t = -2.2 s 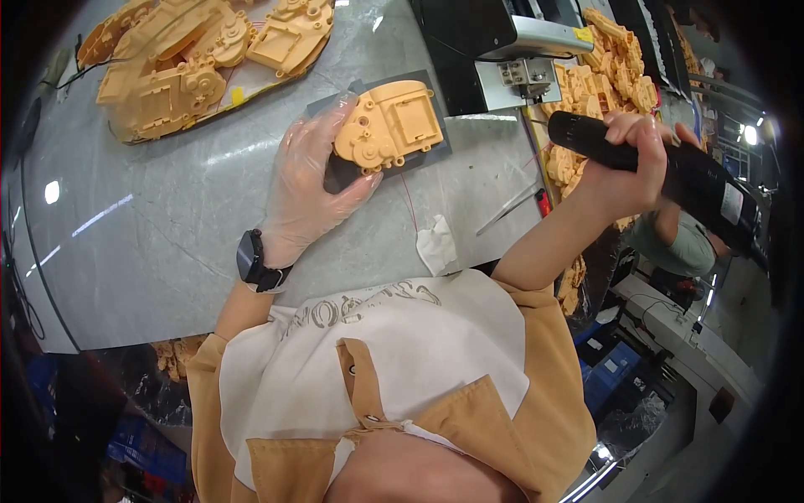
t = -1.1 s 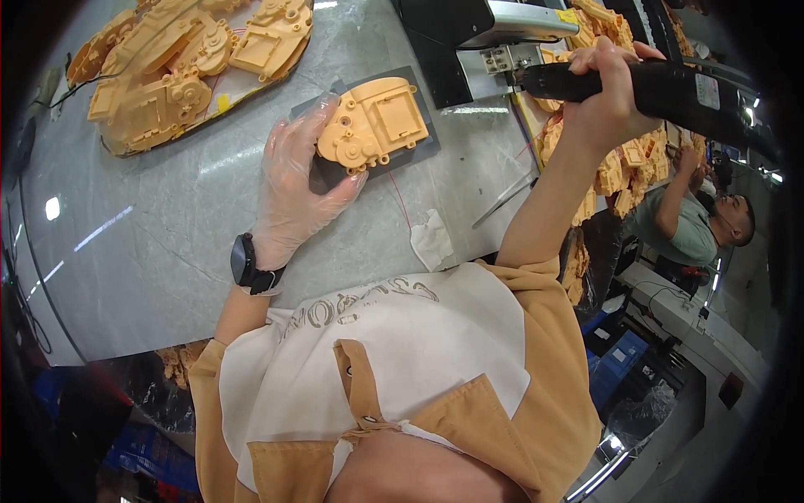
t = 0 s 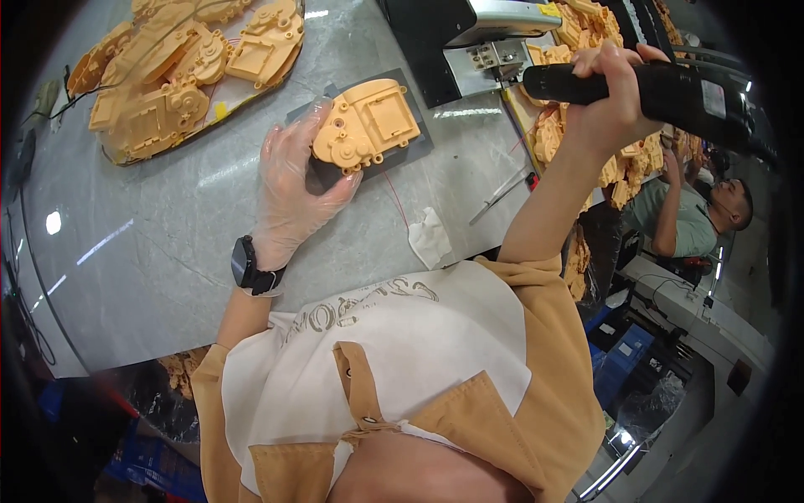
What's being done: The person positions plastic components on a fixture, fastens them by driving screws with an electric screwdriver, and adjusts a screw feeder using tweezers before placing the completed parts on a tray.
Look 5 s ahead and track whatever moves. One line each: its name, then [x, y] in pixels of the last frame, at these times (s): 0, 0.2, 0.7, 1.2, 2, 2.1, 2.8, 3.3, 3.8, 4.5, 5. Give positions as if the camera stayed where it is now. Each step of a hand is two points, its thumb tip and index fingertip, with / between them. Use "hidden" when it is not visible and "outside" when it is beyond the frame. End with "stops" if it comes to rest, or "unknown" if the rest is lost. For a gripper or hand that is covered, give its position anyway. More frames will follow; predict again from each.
black electric screwdriver: [653, 92] [649, 80] [645, 134] [511, 166] [484, 173] [526, 193] [619, 176] [475, 25] outside [636, 74] [564, 145]
left hand: [350, 173]/[327, 108] [353, 173]/[329, 108] [352, 174]/[328, 107] [361, 178]/[334, 108] [362, 182]/[332, 110] [360, 183]/[333, 110] [359, 179]/[334, 107] [360, 178]/[331, 112] [365, 181]/[337, 111] [345, 178]/[342, 111] [353, 180]/[346, 112]
right hand: [608, 53]/[640, 50] [602, 41]/[631, 36] [607, 93]/[636, 74] [433, 154]/[473, 46] [372, 175]/[422, 108] [473, 184]/[530, 116] [591, 141]/[632, 105] [377, 26]/outside [312, 43]/[359, 8] [586, 38]/[614, 33] [501, 113]/[559, 65]

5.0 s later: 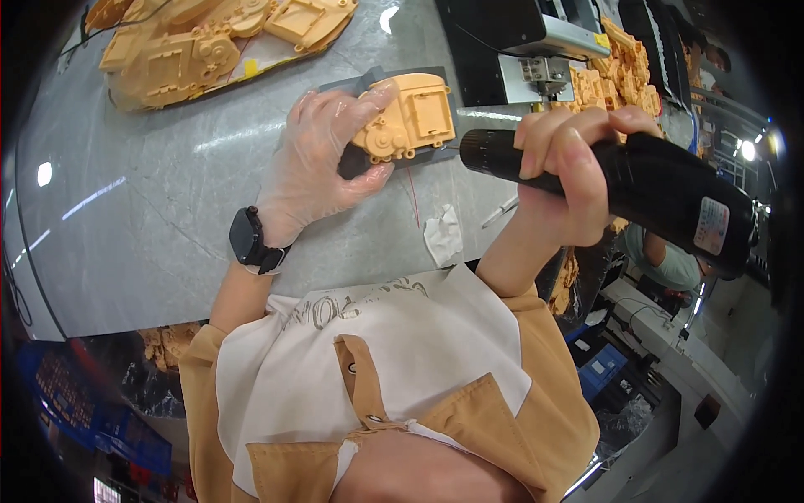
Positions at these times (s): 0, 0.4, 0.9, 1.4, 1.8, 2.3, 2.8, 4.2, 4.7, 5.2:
black electric screwdriver: [622, 180] [605, 168] [609, 158] [615, 158] [614, 155] [612, 151] [608, 144] [595, 176] [592, 179] [601, 216]
left hand: [383, 166]/[393, 95] [386, 167]/[393, 94] [376, 166]/[390, 97] [374, 169]/[387, 95] [378, 177]/[388, 95] [381, 175]/[385, 99] [384, 173]/[387, 97] [410, 192]/[400, 180] [408, 194]/[400, 182] [412, 197]/[416, 154]
right hand: [575, 137]/[629, 108] [557, 132]/[611, 91] [561, 127]/[604, 81] [575, 125]/[603, 79] [571, 126]/[602, 76] [564, 122]/[597, 64] [559, 108]/[585, 66] [614, 171]/[646, 93] [605, 172]/[646, 94] [602, 209]/[656, 145]

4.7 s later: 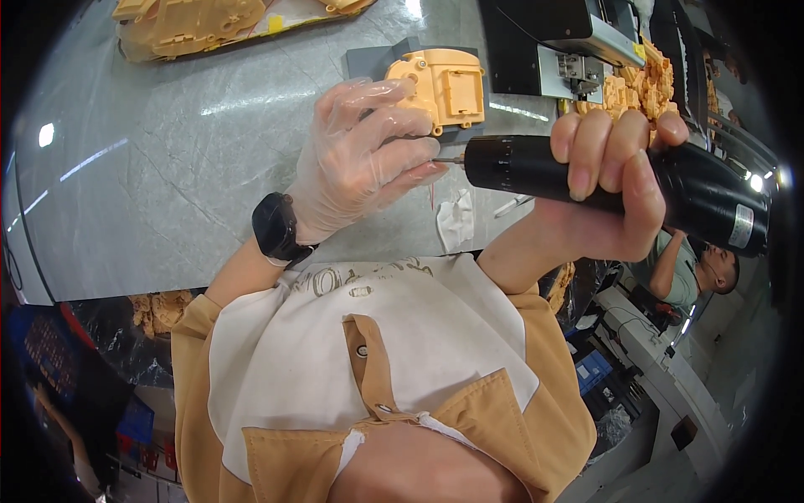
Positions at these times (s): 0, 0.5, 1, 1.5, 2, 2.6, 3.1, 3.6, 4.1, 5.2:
black electric screwdriver: [628, 177] [635, 215] [645, 163] [642, 156] [628, 157] [587, 141] [645, 193] [640, 238] [639, 273] [629, 227]
orange plastic gearbox housing: [433, 92] [433, 92] [433, 92] [433, 92] [433, 90] [430, 92] [425, 89] [143, 339] hidden hidden
orange plastic gearbox housing: [206, 20] [206, 20] [206, 20] [206, 20] [206, 20] [206, 20] [206, 20] [206, 20] [226, 15] [480, 96]
left hand: [428, 171]/[422, 156] [431, 174]/[443, 129] [414, 154]/[424, 76] [417, 154]/[422, 75] [423, 132]/[416, 66] [425, 138]/[419, 72] [425, 93]/[406, 35] [141, 341]/[137, 333] [194, 35]/outside [470, 127]/[510, 73]
right hand: [641, 172]/[687, 105] [637, 208]/[693, 154] [621, 130]/[656, 91] [577, 102]/[636, 85] [587, 119]/[629, 73] [581, 152]/[621, 97] [678, 202]/[704, 164] [648, 228]/[669, 205] [637, 258]/[668, 230] [628, 196]/[648, 201]

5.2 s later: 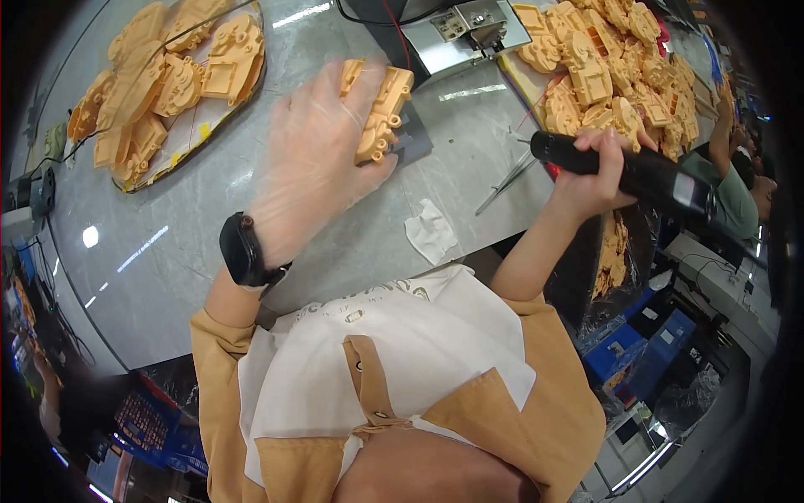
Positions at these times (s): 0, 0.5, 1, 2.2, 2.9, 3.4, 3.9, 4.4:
black electric screwdriver: [628, 172] [641, 164] [728, 69] hidden [665, 30] [598, 186] [523, 141] [455, 109]
orange plastic gearbox housing: [373, 111] [347, 121] [358, 134] stops
left hand: [380, 143]/[383, 74] [311, 176]/[348, 127] [363, 178]/[351, 93] [358, 197]/[304, 109] [366, 181]/[328, 105] [366, 182]/[327, 98] [358, 181]/[325, 112] [359, 183]/[330, 111]
right hand: [611, 133]/[642, 130] [641, 135]/[666, 124] unknown

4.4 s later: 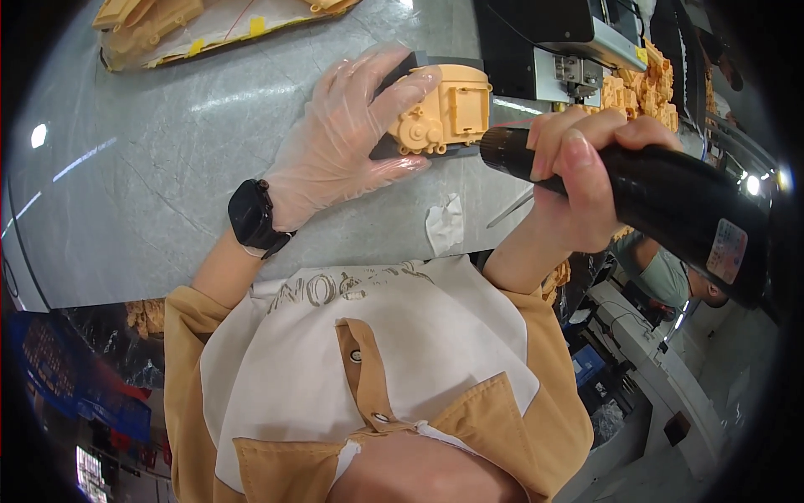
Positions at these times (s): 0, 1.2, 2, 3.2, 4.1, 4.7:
black electric screwdriver: [634, 189] [624, 249] [606, 227] [647, 135] [624, 91] [649, 264]
orange plastic gearbox housing: [438, 111] [438, 111] [438, 111] [438, 111] [438, 111] [276, 125]
left hand: [410, 158]/[433, 79] [409, 161]/[441, 78] [408, 158]/[440, 80] [412, 161]/[414, 65] [414, 166]/[416, 78] [276, 167]/[228, 92]
right hand: [568, 136]/[632, 121] [571, 222]/[665, 162] [521, 176]/[599, 122] [583, 67]/[642, 21] [529, 34]/outside [668, 271]/[698, 248]

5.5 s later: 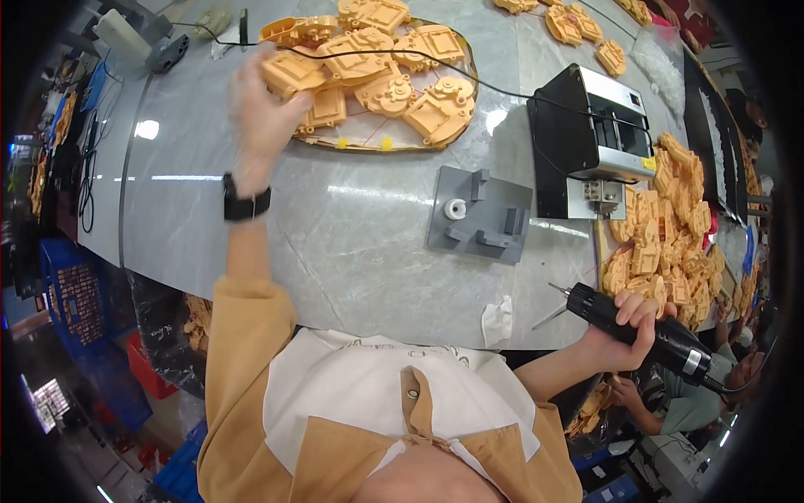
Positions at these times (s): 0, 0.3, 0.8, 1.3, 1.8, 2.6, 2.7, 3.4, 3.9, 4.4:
black electric screwdriver: [647, 331] [638, 324] [627, 280] [636, 341] [635, 338] [632, 334] [631, 333] [630, 329] [700, 253] [645, 305]
orange plastic gearbox housing: [291, 75] [454, 211] [494, 311] [523, 258] [507, 205] [508, 212] [508, 215] [505, 218] stops
left hand: [302, 97]/[272, 53] [416, 167]/[439, 149] [458, 327]/[496, 323] [489, 276]/[498, 234] [514, 194]/[523, 160] [472, 229]/[524, 185] [474, 232]/[521, 186] [476, 245]/[526, 188] [494, 252]/[522, 180] [471, 252]/[498, 190]
right hand: [651, 322]/[673, 298] [645, 315]/[665, 292] [632, 267]/[649, 245] [652, 338]/[670, 323] [647, 332]/[665, 315] [645, 327]/[662, 307] [645, 326]/[661, 307] [645, 322]/[660, 302] [692, 217]/[712, 210] [634, 288]/[675, 258]

